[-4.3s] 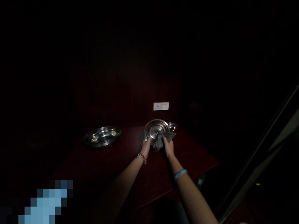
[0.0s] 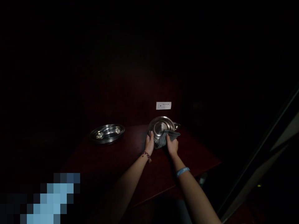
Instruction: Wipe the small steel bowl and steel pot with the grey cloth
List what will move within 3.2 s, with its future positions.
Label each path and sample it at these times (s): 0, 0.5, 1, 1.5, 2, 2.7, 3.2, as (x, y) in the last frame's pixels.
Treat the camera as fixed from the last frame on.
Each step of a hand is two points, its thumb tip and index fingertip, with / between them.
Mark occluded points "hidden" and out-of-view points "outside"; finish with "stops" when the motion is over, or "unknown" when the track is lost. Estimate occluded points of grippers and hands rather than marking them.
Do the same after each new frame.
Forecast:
left hand: (153, 132)/(153, 130) (159, 136)/(158, 132) (160, 136)/(158, 131) (156, 135)/(158, 134) (152, 133)/(155, 133) (158, 136)/(158, 133) (156, 136)/(156, 134)

